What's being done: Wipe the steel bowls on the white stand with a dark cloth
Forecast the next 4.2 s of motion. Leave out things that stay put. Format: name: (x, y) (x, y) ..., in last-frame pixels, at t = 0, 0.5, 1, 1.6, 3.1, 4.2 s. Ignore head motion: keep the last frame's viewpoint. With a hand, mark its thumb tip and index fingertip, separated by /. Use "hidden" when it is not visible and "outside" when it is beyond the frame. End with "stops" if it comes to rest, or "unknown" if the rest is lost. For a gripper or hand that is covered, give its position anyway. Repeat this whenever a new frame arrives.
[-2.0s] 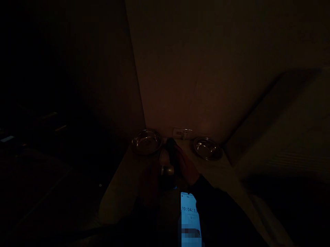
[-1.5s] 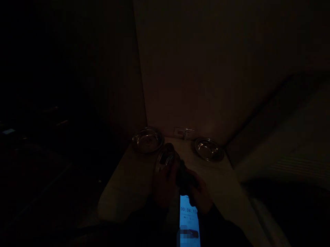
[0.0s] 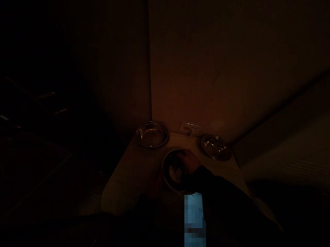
steel bowl: (178, 170) (182, 171) (180, 165) (181, 167) (187, 162) (187, 162)
dark cloth: (176, 161) (172, 157) (176, 182) (185, 176) (151, 176) (144, 172)
left hand: (163, 167)/(166, 164) (165, 167)/(166, 165) (164, 167)/(166, 165) (166, 166)/(167, 163) (145, 177)/(143, 168) (174, 165)/(175, 163)
right hand: (180, 164)/(174, 160) (175, 155)/(168, 148) (182, 187)/(177, 189) (186, 179)/(180, 176) (161, 179)/(156, 165) (206, 160)/(203, 158)

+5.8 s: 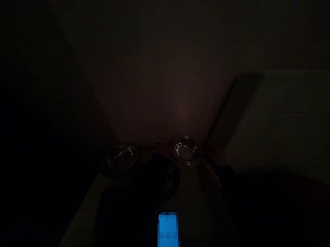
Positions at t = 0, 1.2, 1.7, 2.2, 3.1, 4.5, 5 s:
steel bowl: (169, 178) (166, 181) (165, 181) (185, 167) hidden hidden hidden
shiny steel bowl stack: (187, 150) (164, 178) (163, 177) (184, 163) (186, 158) (188, 157) (188, 157)
right hand: (204, 150)/(200, 151) (180, 176)/(180, 177) (180, 174)/(179, 172) (199, 159)/(196, 157) (191, 157)/(189, 151) (116, 174)/(112, 172) (113, 166)/(111, 161)

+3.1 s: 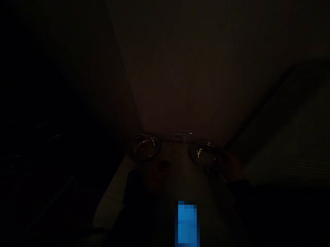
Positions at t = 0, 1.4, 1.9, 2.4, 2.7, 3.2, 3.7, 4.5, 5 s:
dark cloth: (133, 186) (133, 186) (133, 186) (133, 186) (133, 186) (133, 186) (140, 200) (144, 210) (169, 208)
steel bowl with sticker: (144, 147) (143, 148) (139, 147) (151, 157) (169, 168) (174, 171) (171, 173) (168, 173) (168, 173)
right hand: (216, 155)/(213, 149) (141, 159)/(137, 157) (140, 151)/(137, 147) (160, 179)/(154, 176) (175, 192)/(169, 189) (174, 191)/(171, 191) (166, 197)/(162, 188) (157, 196)/(162, 167) (177, 213)/(172, 188)

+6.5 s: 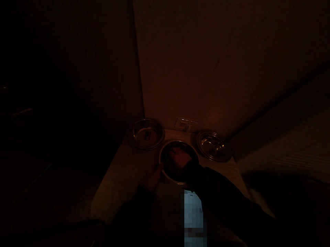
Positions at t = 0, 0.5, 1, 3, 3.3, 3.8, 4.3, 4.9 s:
dark cloth: (172, 162) (173, 162) (185, 167) hidden (192, 169) (169, 164) (173, 175) (168, 166)
right hand: (174, 158)/(170, 153) (174, 158)/(170, 153) (183, 167)/(180, 166) unknown

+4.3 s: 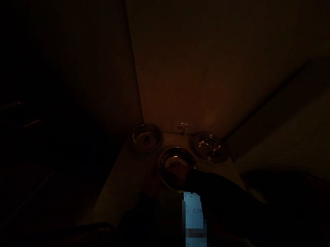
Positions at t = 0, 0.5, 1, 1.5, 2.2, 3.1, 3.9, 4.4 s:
dark cloth: (171, 177) (167, 169) (168, 146) (181, 147) (189, 187) (170, 178) (171, 165) (175, 181)
steel bowl with sticker: (177, 169) (176, 166) (176, 168) (177, 167) (177, 168) (177, 167) (177, 168) (185, 173)
right hand: (169, 177)/(163, 173) (170, 170)/(165, 164) (172, 153)/(167, 149) (181, 152)/(174, 147) (187, 185)/(181, 181) (171, 178)/(167, 172) (174, 155)/(171, 148) (174, 176)/(166, 170)

